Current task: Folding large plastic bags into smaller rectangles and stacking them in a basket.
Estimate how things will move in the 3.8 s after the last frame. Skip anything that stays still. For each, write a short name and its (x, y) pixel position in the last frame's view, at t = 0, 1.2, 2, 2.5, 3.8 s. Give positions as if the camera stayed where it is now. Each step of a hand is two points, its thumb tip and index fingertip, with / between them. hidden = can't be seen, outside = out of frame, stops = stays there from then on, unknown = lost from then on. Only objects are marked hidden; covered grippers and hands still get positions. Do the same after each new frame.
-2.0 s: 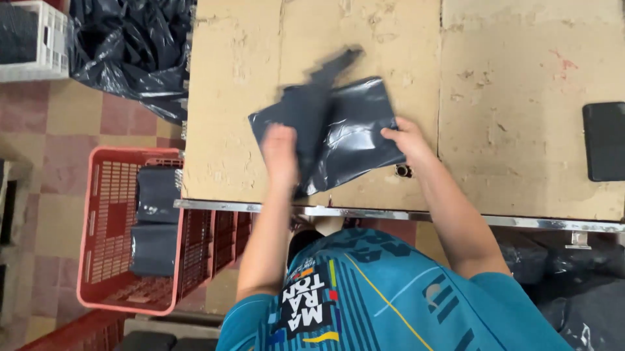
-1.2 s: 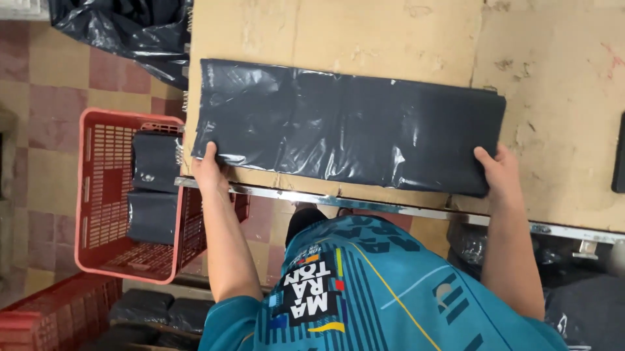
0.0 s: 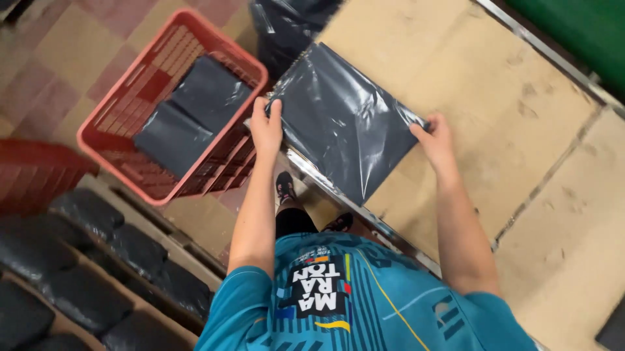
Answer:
black plastic bag bundle: (344, 122) (201, 84) (209, 94) stops
left hand: (275, 101)/(271, 108) (164, 73)/(161, 76) (217, 117)/(214, 98) (220, 56)/(220, 47) (439, 123)/(441, 109)
right hand: (411, 126)/(422, 123) (262, 94)/(265, 94) (251, 93)/(253, 86) (267, 58)/(268, 49) (553, 160)/(540, 145)

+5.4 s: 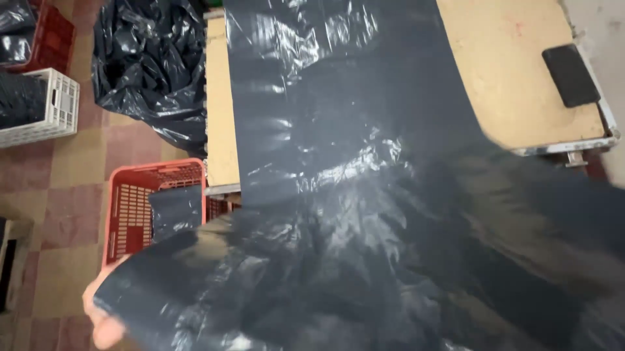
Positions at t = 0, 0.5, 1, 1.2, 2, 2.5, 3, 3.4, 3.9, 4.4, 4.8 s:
black plastic bag bundle: (352, 185) (356, 59) (342, 35) (345, 36) (351, 83) (345, 81) (347, 77) (350, 98) (348, 109) (353, 105) (366, 110)
left hand: (171, 233)/(175, 215) (204, 16)/(205, 30) (242, 126)/(238, 142) (246, 135)/(240, 145) (346, 116)/(343, 95) (338, 57)/(329, 39) (326, 60)/(321, 42) (274, 88)/(268, 72) (224, 108)/(224, 88) (299, 71)/(291, 53) (284, 62)/(282, 64)

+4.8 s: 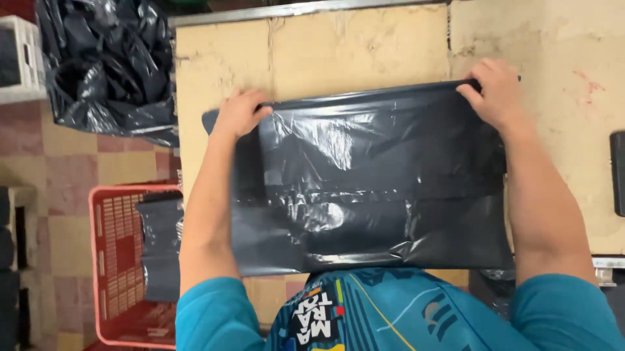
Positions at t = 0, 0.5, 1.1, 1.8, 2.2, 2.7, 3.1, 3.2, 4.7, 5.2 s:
black plastic bag bundle: (366, 180) (380, 174) (372, 183) (380, 175) (375, 175) (360, 235) (410, 202) (408, 204) (416, 198) (362, 302)
left hand: (269, 108)/(266, 105) (201, 128)/(194, 128) (310, 223)/(303, 198) (338, 174)/(323, 136) (285, 224)/(285, 202) (327, 196)/(333, 210) (333, 188)/(327, 191) (335, 187)/(328, 190) (405, 149)/(386, 135) (340, 287)/(331, 272)
right hand: (457, 85)/(466, 81) (534, 89)/(539, 90) (393, 205)/(404, 189) (380, 153)/(400, 121) (337, 210)/(340, 178) (340, 246)/(343, 243) (386, 238)/(386, 228) (388, 238)/(386, 230) (452, 183)/(465, 157) (439, 189)/(433, 165)

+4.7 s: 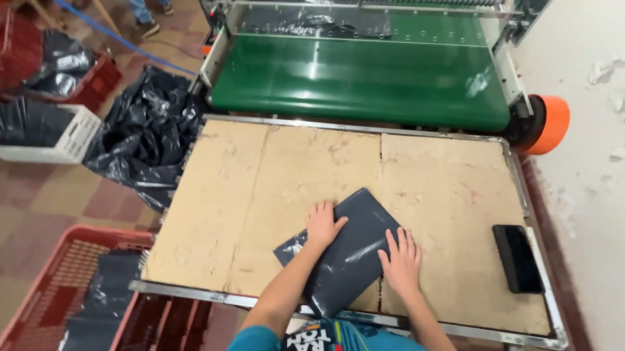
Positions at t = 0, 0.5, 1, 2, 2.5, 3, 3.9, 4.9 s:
black plastic bag bundle: (347, 249) (293, 275) outside (109, 345) (82, 343) outside (31, 334) (31, 334)
left hand: (346, 218)/(333, 207) (267, 278)/(263, 269) outside outside outside outside (133, 267)/(127, 257) (248, 247)/(245, 244)
right hand: (380, 250)/(389, 230) (356, 230)/(354, 215) (125, 277)/(114, 261) unknown

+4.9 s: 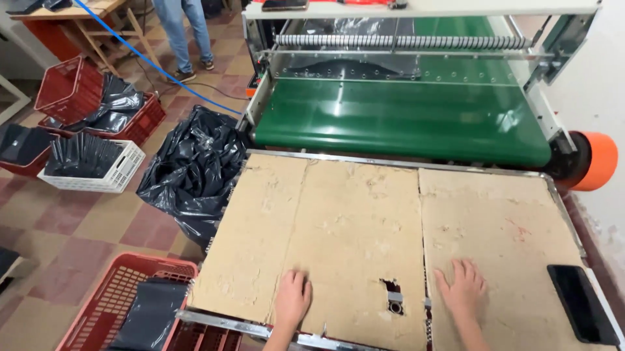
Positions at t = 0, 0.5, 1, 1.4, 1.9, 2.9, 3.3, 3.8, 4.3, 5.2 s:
black plastic bag bundle: (352, 54) (352, 54) (352, 54) (352, 54) (352, 54) (352, 54) (337, 105) (331, 147) (321, 297) (293, 307)
left hand: (309, 281)/(305, 278) (313, 277)/(309, 275) (318, 246)/(319, 248) (317, 246)/(318, 247) (317, 246)/(318, 248) (335, 169)/(336, 173) (329, 154)/(335, 157) (315, 179)/(317, 184) outside (200, 321)/(194, 337)
right hand: (438, 270)/(454, 261) (426, 274)/(454, 261) (416, 279)/(444, 265) (414, 278)/(442, 264) (414, 278)/(442, 264) (417, 285)/(445, 269) (416, 285)/(443, 269) (417, 264)/(426, 258) (431, 339)/(452, 325) outside

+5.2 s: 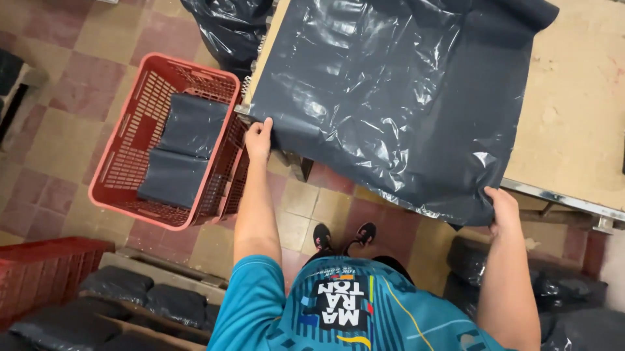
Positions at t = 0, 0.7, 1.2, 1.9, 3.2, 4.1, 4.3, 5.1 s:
black plastic bag bundle: (395, 98) (412, 110) (592, 211) outside outside outside outside outside
left hand: (268, 120)/(262, 133) (250, 119)/(249, 124) (273, 140)/(273, 134) outside/(272, 8) (287, 102)/(281, 94) (419, 19)/outside (396, 21)/outside (286, 24)/(283, 3)
right hand: (485, 188)/(484, 189) (478, 188)/(490, 194) (509, 218)/(499, 217) outside (515, 156)/(524, 150) outside outside (534, 66)/(533, 62)

